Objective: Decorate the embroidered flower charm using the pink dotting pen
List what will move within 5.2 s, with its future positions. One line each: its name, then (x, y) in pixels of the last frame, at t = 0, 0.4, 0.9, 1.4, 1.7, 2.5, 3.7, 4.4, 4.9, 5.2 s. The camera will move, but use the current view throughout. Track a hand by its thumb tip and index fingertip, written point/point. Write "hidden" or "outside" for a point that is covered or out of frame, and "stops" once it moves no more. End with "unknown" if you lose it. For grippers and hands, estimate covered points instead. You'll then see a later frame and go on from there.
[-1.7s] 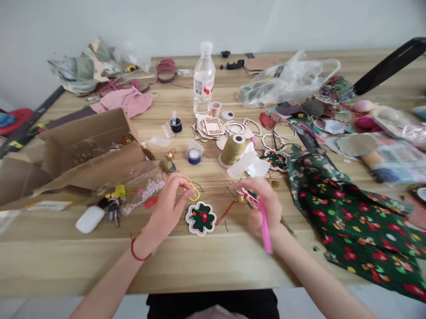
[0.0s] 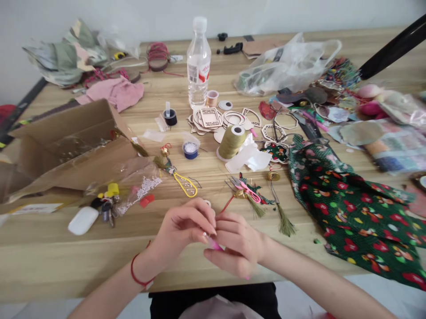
pink dotting pen: (217, 246) (274, 185) (266, 177) (261, 210) (256, 206) (225, 245) (222, 248) (220, 250) stops
translucent glue bottle: (241, 159) (241, 159) (240, 164) (210, 203) (170, 196) (146, 208) stops
left hand: (212, 241)/(213, 233) (204, 207)/(209, 200) (216, 211)/(226, 209) (190, 207)/(222, 197) (154, 201)/(179, 190) (139, 217)/(162, 202) (149, 218)/(166, 207) (152, 213)/(163, 203) (154, 209)/(163, 202) (152, 213)/(165, 203)
right hand: (211, 255)/(205, 256) (246, 175)/(254, 177) (238, 169)/(261, 171) (221, 215)/(255, 206) (220, 221)/(249, 201) (207, 252)/(212, 251) (212, 254)/(208, 254) (210, 254)/(208, 254) stops

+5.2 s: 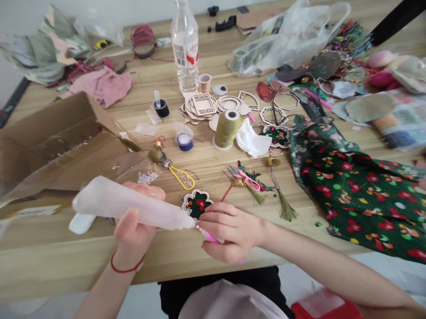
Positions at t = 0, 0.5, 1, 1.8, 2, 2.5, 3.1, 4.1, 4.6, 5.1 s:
pink dotting pen: (217, 242) (216, 241) (217, 241) (219, 238) (219, 231) (231, 206) (223, 211) (216, 223) (215, 220) (220, 207)
translucent glue bottle: (133, 205) (133, 204) (137, 204) (158, 194) (168, 194) (145, 182) (158, 182) (153, 179) (153, 179) (157, 185)
left hand: (137, 210)/(153, 199) (129, 214)/(153, 199) (132, 212)/(154, 198) (146, 180)/(167, 187) (162, 181)/(174, 190) (144, 175)/(154, 181) (150, 177)/(162, 183) (143, 175)/(159, 180) (142, 175)/(158, 180) (149, 176)/(162, 186)
right hand: (206, 244)/(203, 246) (205, 243)/(199, 245) (204, 243)/(197, 243) (205, 239)/(196, 239) (208, 236)/(194, 229) (215, 194)/(209, 192) (209, 206)/(198, 199) (205, 210)/(198, 205) (204, 208)/(197, 203) (208, 199)/(196, 191)

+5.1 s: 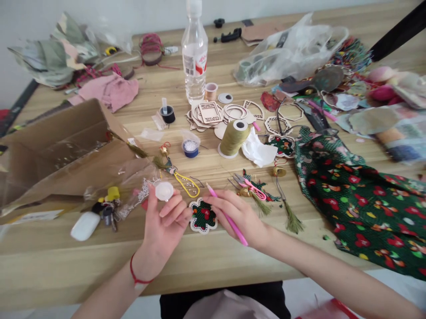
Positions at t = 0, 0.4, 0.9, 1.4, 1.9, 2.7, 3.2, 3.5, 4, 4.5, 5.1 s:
pink dotting pen: (228, 218) (216, 219) (227, 218) (220, 229) (236, 227) (254, 218) (253, 220) (259, 232) stops
translucent glue bottle: (164, 192) (186, 217) (192, 213) (183, 218) (181, 227) (182, 239) stops
left hand: (155, 183)/(169, 194) (174, 201)/(185, 223) (170, 310)/outside (191, 233)/(184, 203) (192, 237)/(180, 218) (196, 237)/(183, 225) (202, 242)/(185, 227) (203, 246)/(182, 226) (202, 248)/(180, 228) (203, 249)/(182, 228) (205, 249)/(186, 228)
right hand: (215, 208)/(203, 200) (192, 221)/(183, 207) (198, 225)/(190, 199) (196, 240)/(183, 213) (205, 219)/(200, 202) (234, 229)/(227, 227) (232, 233)/(224, 229) (234, 241)/(224, 243) (233, 246)/(220, 250) (232, 245)/(220, 247) (232, 245)/(222, 246)

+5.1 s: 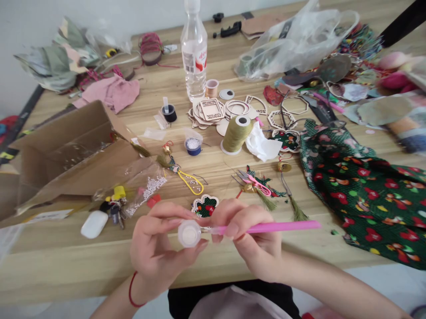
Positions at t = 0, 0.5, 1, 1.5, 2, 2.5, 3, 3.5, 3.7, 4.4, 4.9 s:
pink dotting pen: (264, 228) (264, 233) (263, 238) (262, 241) (262, 243) (262, 243) (261, 236) (261, 230) stops
left hand: (210, 244)/(191, 223) (208, 243)/(190, 222) (204, 243)/(187, 221) (204, 244)/(187, 221) (206, 246)/(188, 220) (208, 244)/(189, 220) (203, 241)/(187, 219) (201, 242)/(188, 217) (201, 241)/(187, 219) stops
right hand: (237, 238)/(228, 239) (240, 241)/(225, 248) (243, 247)/(221, 251) (245, 252)/(225, 263) (245, 253)/(224, 267) (242, 253)/(222, 269) (243, 247)/(226, 262) (245, 238)/(229, 246) stops

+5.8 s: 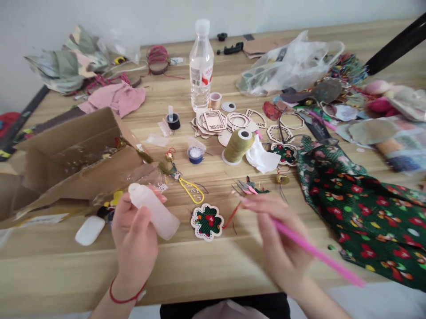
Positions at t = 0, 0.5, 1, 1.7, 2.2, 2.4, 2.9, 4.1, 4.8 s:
pink dotting pen: (300, 241) (229, 238) (226, 237) (232, 236) (231, 241) (298, 204) (281, 153) (290, 153) (299, 154)
translucent glue bottle: (154, 211) (158, 193) (162, 192) (171, 193) (167, 202) stops
crumpled white tissue: (262, 157) (262, 157) (262, 157) (262, 157) (262, 157) (262, 157) (262, 157) (272, 157) (273, 153)
left hand: (146, 203)/(147, 195) (163, 193)/(149, 185) (166, 192)/(152, 185) (179, 192)/(164, 185) (167, 212)/(156, 197) (155, 236)/(142, 223) (180, 260)/(184, 255) (261, 172)/(258, 172) (261, 167)/(261, 169)
right hand: (255, 212)/(245, 206) (216, 221)/(210, 220) (214, 221)/(208, 219) (218, 221)/(211, 218) (218, 228)/(211, 223) (269, 189)/(266, 185) (268, 160)/(268, 166) (276, 157)/(275, 164) (278, 154)/(282, 165)

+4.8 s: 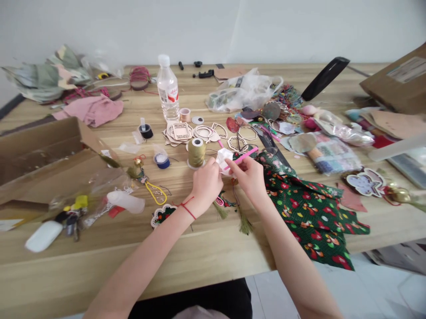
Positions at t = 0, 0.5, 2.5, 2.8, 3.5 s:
pink dotting pen: (240, 159) (257, 194) (180, 240) (180, 244) (182, 240)
left hand: (217, 172)/(218, 173) (212, 183)/(218, 182) unknown
right hand: (225, 160)/(231, 169) (247, 187)/(238, 195) (178, 237)/(170, 246) (181, 245)/(170, 253) (183, 238)/(180, 257)

